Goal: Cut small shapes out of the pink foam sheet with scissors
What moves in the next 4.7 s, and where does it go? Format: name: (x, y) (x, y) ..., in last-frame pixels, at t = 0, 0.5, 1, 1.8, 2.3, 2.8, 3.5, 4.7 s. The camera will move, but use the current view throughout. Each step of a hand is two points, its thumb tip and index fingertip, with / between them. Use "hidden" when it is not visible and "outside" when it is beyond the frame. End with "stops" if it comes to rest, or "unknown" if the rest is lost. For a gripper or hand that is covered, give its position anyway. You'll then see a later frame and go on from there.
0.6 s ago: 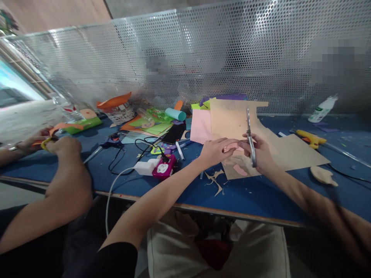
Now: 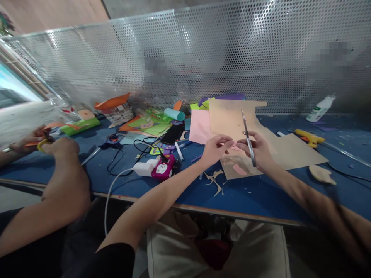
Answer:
silver metal scissors: (248, 137) (251, 137) (242, 151) (241, 150) (241, 151) (241, 145) (237, 155) (240, 143)
small pink foam piece: (233, 146) (235, 153) (231, 144) (232, 144) (233, 145) (231, 143) (224, 147) (223, 137)
left hand: (236, 142)/(233, 143) (238, 143)/(233, 150) (229, 136)/(228, 140) (231, 138)/(228, 143) (232, 138)/(228, 144) (227, 136)/(226, 141) (225, 135)/(224, 140) (221, 131)/(221, 135)
right hand: (238, 145)/(244, 134) (238, 148)/(241, 137) (236, 158)/(236, 152) (238, 158)/(236, 156) (239, 160)/(234, 158) (240, 146)/(239, 134) (237, 158)/(243, 161) (239, 150)/(246, 144)

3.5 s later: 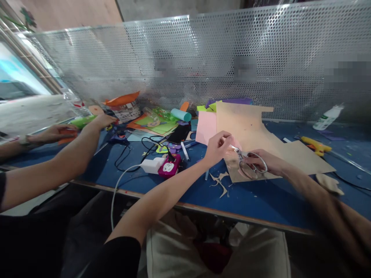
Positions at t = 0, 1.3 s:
silver metal scissors: (243, 158) (246, 147)
small pink foam piece: (231, 149) (230, 139)
right hand: (243, 161)/(249, 164) (245, 153)/(252, 148)

